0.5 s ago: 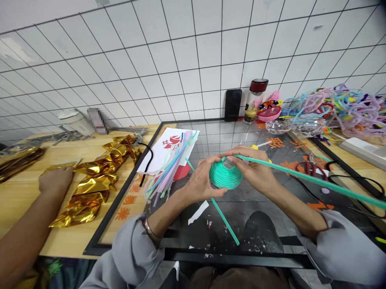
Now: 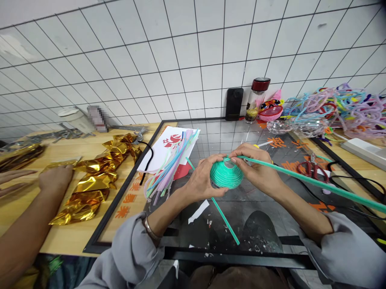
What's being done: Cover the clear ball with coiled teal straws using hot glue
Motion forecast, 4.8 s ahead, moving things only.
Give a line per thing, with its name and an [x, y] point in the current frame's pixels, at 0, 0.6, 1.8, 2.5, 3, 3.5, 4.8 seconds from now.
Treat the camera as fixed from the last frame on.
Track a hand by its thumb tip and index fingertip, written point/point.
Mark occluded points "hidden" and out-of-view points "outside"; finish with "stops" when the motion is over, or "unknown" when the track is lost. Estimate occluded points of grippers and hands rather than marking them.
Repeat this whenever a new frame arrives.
long teal straw: [302, 178] [300, 189] [299, 198] [300, 198] [299, 194] [303, 166] [306, 166]
right hand: [232, 157]/[228, 160] [235, 163]/[229, 166] [231, 166]/[225, 169] [231, 167]/[226, 168] [231, 166]/[229, 169] [236, 164]/[238, 165] [234, 169]/[235, 172]

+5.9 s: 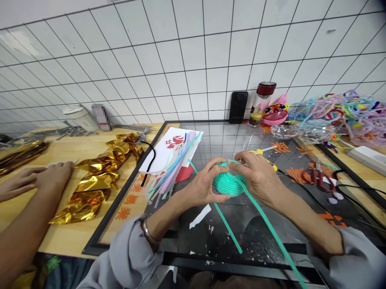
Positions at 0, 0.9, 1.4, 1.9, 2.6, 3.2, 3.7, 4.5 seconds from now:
long teal straw: [271, 229] [272, 233] [273, 233] [282, 226] [295, 163] [284, 162] [287, 168] [307, 233]
left hand: [230, 199]/[232, 172] [230, 198]/[231, 173] [233, 199]/[233, 171] [232, 201]/[230, 161] [237, 205]/[218, 154] [238, 205]/[222, 155] [237, 203]/[224, 161] [232, 200]/[230, 165]
right hand: [243, 168]/[227, 166] [242, 168]/[228, 170] [245, 171]/[227, 167] [233, 195]/[230, 165] [233, 180]/[236, 160] [235, 182]/[236, 164] [237, 185]/[236, 165] [227, 192]/[233, 166]

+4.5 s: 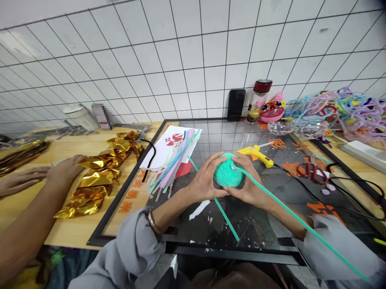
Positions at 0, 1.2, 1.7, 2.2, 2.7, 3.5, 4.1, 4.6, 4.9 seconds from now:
clear ball wrapped in teal coils: [229, 172] [226, 175] [224, 175] [223, 177] [223, 180] [221, 176] [221, 179] [221, 181] [221, 182]
long teal straw: [299, 219] [303, 215] [304, 190] [296, 218] [290, 218] [291, 215] [299, 193] [299, 194] [298, 195]
left hand: [229, 193]/[228, 158] [229, 197]/[224, 158] [228, 196]/[224, 158] [226, 197]/[226, 165] [226, 201]/[227, 165] [225, 195]/[225, 164] [223, 203]/[225, 166] [222, 208]/[227, 167] [223, 209]/[230, 167]
right hand: [225, 185]/[230, 159] [221, 188]/[227, 159] [218, 187]/[226, 159] [217, 193]/[225, 161] [218, 196]/[225, 163] [235, 181]/[232, 164] [234, 172]/[234, 174] [233, 174]/[233, 179] [232, 176]/[232, 181]

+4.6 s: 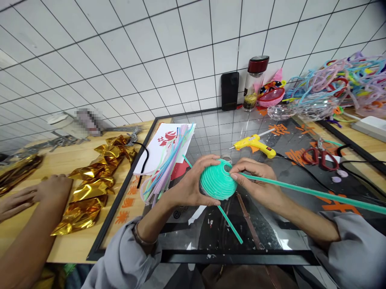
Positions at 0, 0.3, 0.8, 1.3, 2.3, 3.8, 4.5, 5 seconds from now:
clear ball wrapped in teal coils: [218, 181] [218, 183] [219, 184] [219, 180] [216, 175] [214, 171] [216, 175] [216, 176]
long teal straw: [308, 191] [307, 194] [298, 187] [297, 188] [291, 135] [294, 161] [293, 155] [295, 164]
left hand: [222, 210]/[223, 165] [223, 211]/[226, 165] [221, 207]/[229, 165] [218, 198]/[230, 167] [223, 195]/[220, 158] [218, 187]/[212, 154] [220, 194]/[217, 155] [220, 195]/[216, 156]
right hand: [231, 173]/[231, 178] [230, 175]/[230, 181] [230, 175]/[230, 181] [230, 176]/[232, 179] [230, 175]/[221, 170] [248, 150]/[256, 143] [247, 151]/[253, 145] [246, 152]/[253, 145]

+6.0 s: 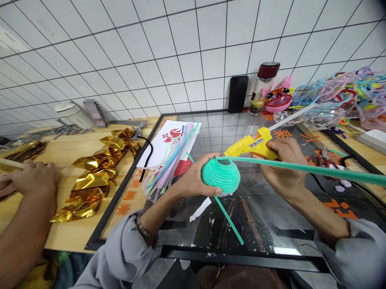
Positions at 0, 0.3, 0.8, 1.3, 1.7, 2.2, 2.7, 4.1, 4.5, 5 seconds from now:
long teal straw: [305, 168] [306, 163] [306, 164] [307, 169] [307, 172] [308, 179] [306, 181] [307, 183] [308, 192] [309, 185]

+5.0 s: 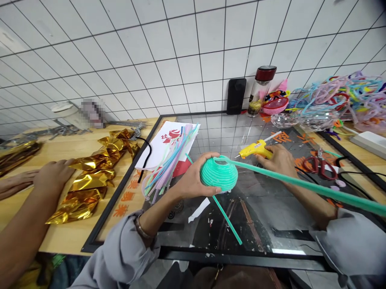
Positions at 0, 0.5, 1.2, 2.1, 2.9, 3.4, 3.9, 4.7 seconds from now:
clear ball wrapped in teal coils: [219, 174] [220, 175] [223, 179] stops
long teal straw: [305, 185] [301, 212] [301, 157] [302, 190] [302, 216] [303, 219] [304, 220] [304, 216]
left hand: [223, 194]/[218, 157] [224, 196]/[224, 159] [225, 200]/[228, 166] [226, 203]/[230, 167] [226, 202]/[231, 167] [226, 202]/[228, 169] stops
right hand: [255, 154]/[261, 150] [240, 168]/[243, 143] [238, 166]/[236, 169] [239, 173]/[230, 174] [239, 173]/[225, 178] stops

